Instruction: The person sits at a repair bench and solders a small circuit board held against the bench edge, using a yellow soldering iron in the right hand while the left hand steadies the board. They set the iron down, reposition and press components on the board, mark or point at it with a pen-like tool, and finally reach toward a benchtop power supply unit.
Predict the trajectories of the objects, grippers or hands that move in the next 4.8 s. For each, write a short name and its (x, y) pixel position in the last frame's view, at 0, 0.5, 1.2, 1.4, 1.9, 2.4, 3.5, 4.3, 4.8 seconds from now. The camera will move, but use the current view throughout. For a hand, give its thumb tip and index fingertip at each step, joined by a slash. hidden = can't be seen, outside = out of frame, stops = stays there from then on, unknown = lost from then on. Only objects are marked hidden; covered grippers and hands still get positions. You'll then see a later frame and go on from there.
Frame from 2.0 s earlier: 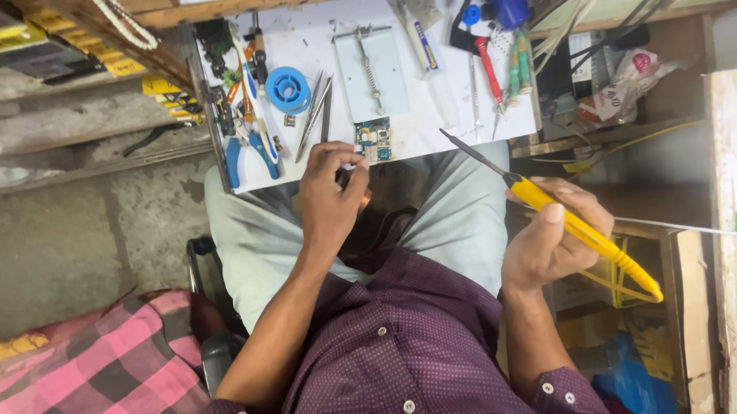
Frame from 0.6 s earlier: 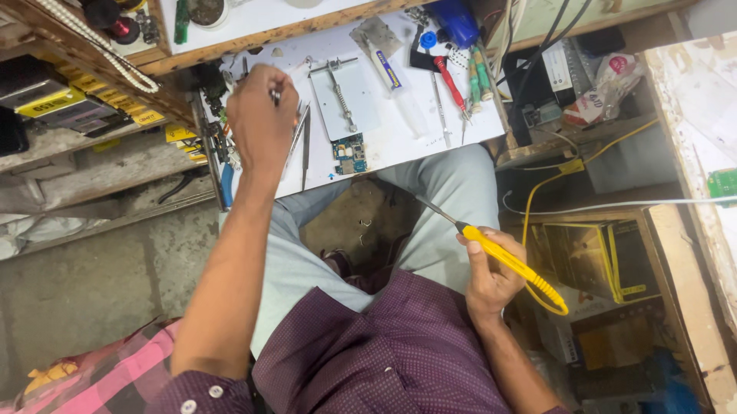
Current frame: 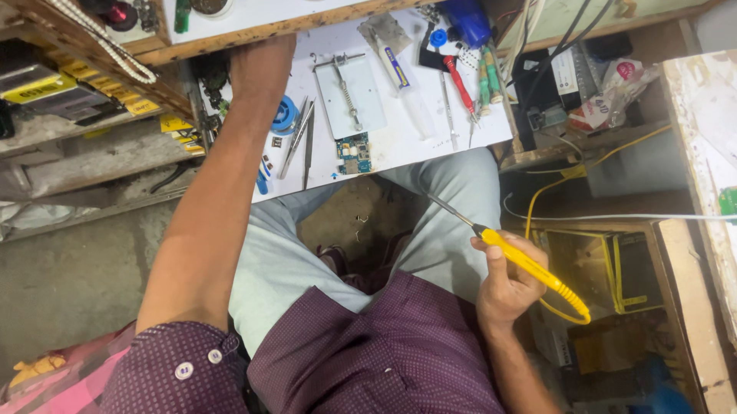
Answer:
yellow soldering iron: (511, 254) (497, 221) (442, 202) (422, 201) (422, 198) (372, 165) (319, 146) (313, 149) (313, 149)
left hand: (301, 11)/(290, 17) (309, 49)/(279, 29) (329, 252)/(327, 241) (315, 245)/(313, 236) (276, 193)/(263, 181) (279, 152)/(267, 141) (261, 143)/(249, 130) stops
right hand: (494, 246)/(510, 237) (488, 216)/(499, 209) (458, 196)/(449, 199) (437, 191)/(424, 195) (408, 190)/(418, 184) (350, 155)/(367, 151) (296, 139)/(311, 134) (286, 140)/(301, 133) (287, 139)/(299, 132)

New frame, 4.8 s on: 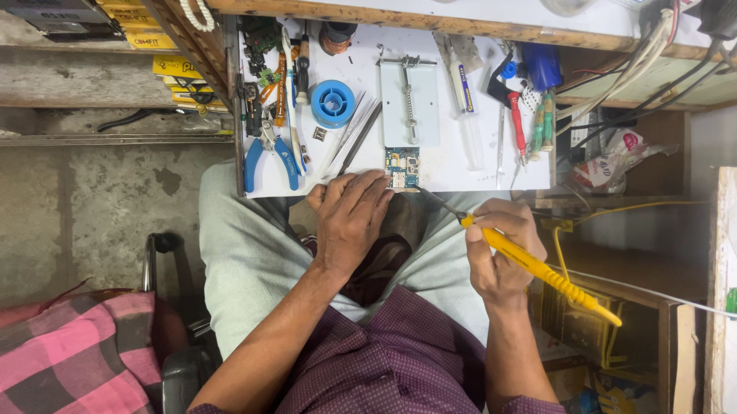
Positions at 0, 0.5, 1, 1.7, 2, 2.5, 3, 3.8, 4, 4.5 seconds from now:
yellow soldering iron: (510, 251) (507, 247) (506, 251) (505, 253) (501, 255) (498, 253) (496, 252) (496, 244) stops
right hand: (471, 225)/(483, 217) (467, 221)/(480, 214) (465, 224)/(479, 218) (463, 227)/(477, 219) (462, 229)/(475, 221) (458, 227)/(471, 220) (454, 225)/(467, 219) (456, 218)/(468, 211) stops

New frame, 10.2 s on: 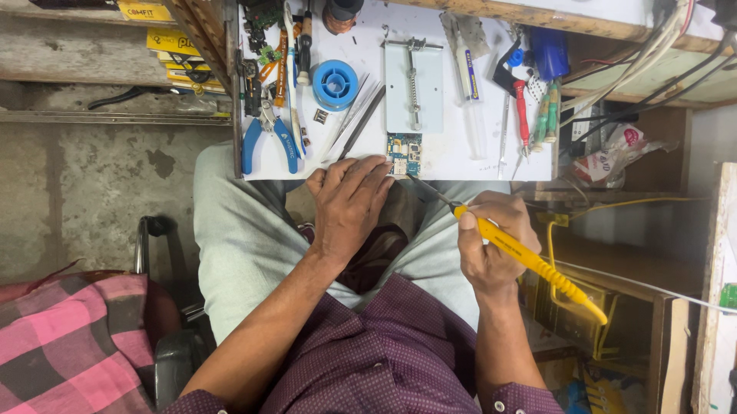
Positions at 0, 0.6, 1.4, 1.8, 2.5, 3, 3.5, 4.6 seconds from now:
yellow soldering iron: (502, 240) (499, 240) (521, 240) (514, 235) (511, 234) (508, 235) (515, 236) (516, 231)
right hand: (462, 212)/(478, 206) (460, 209)/(475, 206) (487, 211)/(503, 213) (482, 210)/(495, 210) (478, 207)/(492, 207) (474, 207)/(487, 208) (481, 209)/(491, 207) (479, 201)/(491, 201)

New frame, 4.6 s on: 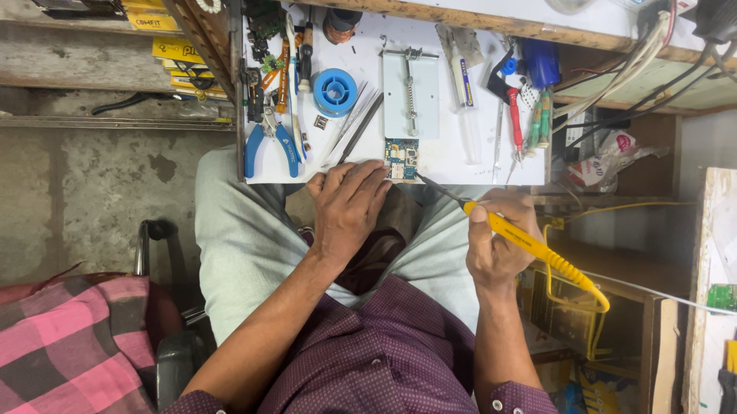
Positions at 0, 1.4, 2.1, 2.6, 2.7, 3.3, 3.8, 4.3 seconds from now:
yellow soldering iron: (507, 231) (499, 242) (517, 240) (503, 240) (503, 240) (519, 200) (590, 269) (626, 299)
left hand: (388, 186)/(384, 170) (385, 188)/(380, 172) (382, 190)/(378, 173) (380, 188)/(376, 171) (380, 188)/(376, 171) (382, 190)/(378, 174) (386, 199)/(382, 182) (406, 231)/(399, 213)
right hand: (474, 205)/(485, 205) (465, 212)/(477, 210) (483, 209)/(493, 208) (469, 212)/(481, 212) (469, 211)/(481, 213) (474, 182)/(482, 187) (581, 248)/(584, 246) (628, 290)/(634, 277)

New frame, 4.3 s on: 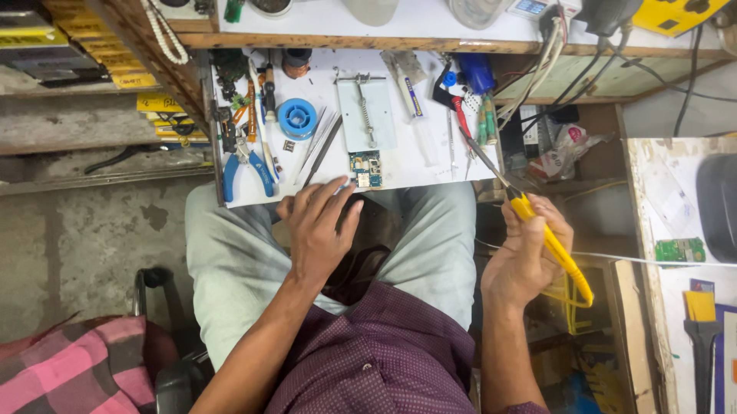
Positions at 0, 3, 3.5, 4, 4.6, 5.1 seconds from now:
small grey plastic packet: (404, 67) (404, 67) (404, 67) (404, 67) (404, 67) (419, 71)
left hand: (359, 203)/(350, 187) (399, 199)/(394, 174) (395, 219)/(386, 204) (369, 245)/(363, 245) (358, 250)/(349, 239) (355, 249)/(345, 236)

